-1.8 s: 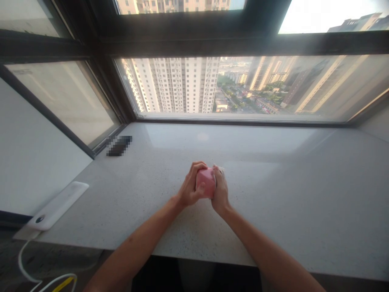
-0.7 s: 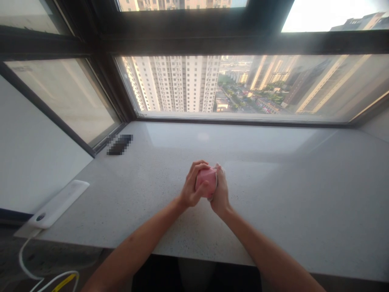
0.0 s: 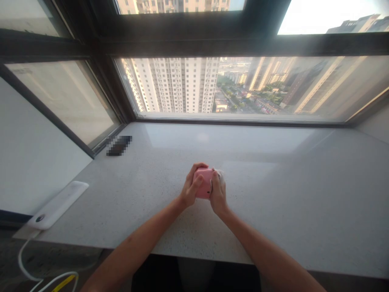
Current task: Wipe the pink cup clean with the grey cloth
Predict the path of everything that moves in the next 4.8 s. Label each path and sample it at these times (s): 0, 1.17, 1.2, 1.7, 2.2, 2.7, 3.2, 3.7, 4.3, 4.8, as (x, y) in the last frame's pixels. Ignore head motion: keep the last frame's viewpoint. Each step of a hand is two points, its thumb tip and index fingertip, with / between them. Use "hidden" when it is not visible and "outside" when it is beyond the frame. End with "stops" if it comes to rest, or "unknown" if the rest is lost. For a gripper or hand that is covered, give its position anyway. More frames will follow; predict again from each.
left hand: (202, 178)/(207, 169) (213, 196)/(213, 174) (210, 190)/(210, 170) (202, 178)/(207, 166) (207, 176)/(209, 167) (208, 179)/(208, 167) (203, 176)/(208, 167) (209, 180)/(210, 166) (203, 172)/(205, 166) (200, 170)/(203, 160)

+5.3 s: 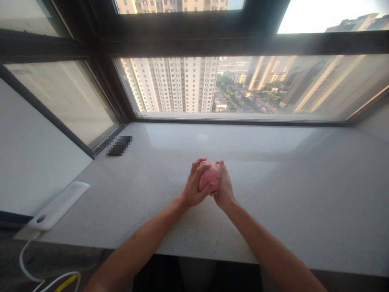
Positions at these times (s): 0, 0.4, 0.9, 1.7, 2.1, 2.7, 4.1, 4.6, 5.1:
grey cloth: (219, 172) (221, 173) (222, 174) (216, 179) (220, 174) (217, 174) (220, 176) (219, 191) (221, 190)
left hand: (212, 182)/(209, 166) (213, 185)/(211, 167) (202, 172)/(208, 163) (207, 179)/(209, 166) (205, 175)/(208, 165) (204, 173)/(206, 159) (202, 172)/(207, 165) (216, 203)/(213, 167) (212, 197)/(215, 168)
right hand: (221, 162)/(213, 172) (222, 162)/(213, 173) (217, 166)/(210, 175) (219, 163)/(210, 174) (217, 163)/(210, 174) (214, 162)/(209, 174) (212, 169)/(211, 182) (219, 160)/(213, 168) unknown

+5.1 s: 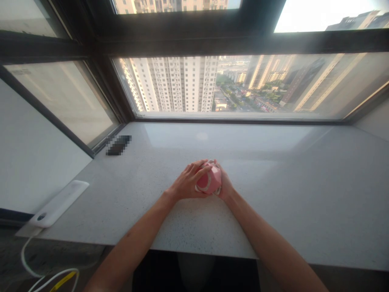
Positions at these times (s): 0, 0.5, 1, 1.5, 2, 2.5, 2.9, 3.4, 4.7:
grey cloth: (218, 188) (219, 187) (219, 178) (217, 173) (219, 169) (220, 175) (219, 177) (222, 185) (220, 176)
left hand: (209, 195)/(212, 166) (211, 196)/(209, 165) (211, 195)/(206, 164) (212, 194)/(203, 163) (212, 190)/(201, 164) (200, 173)/(206, 171) (211, 191)/(202, 158) (208, 195)/(211, 166) (207, 190)/(210, 165)

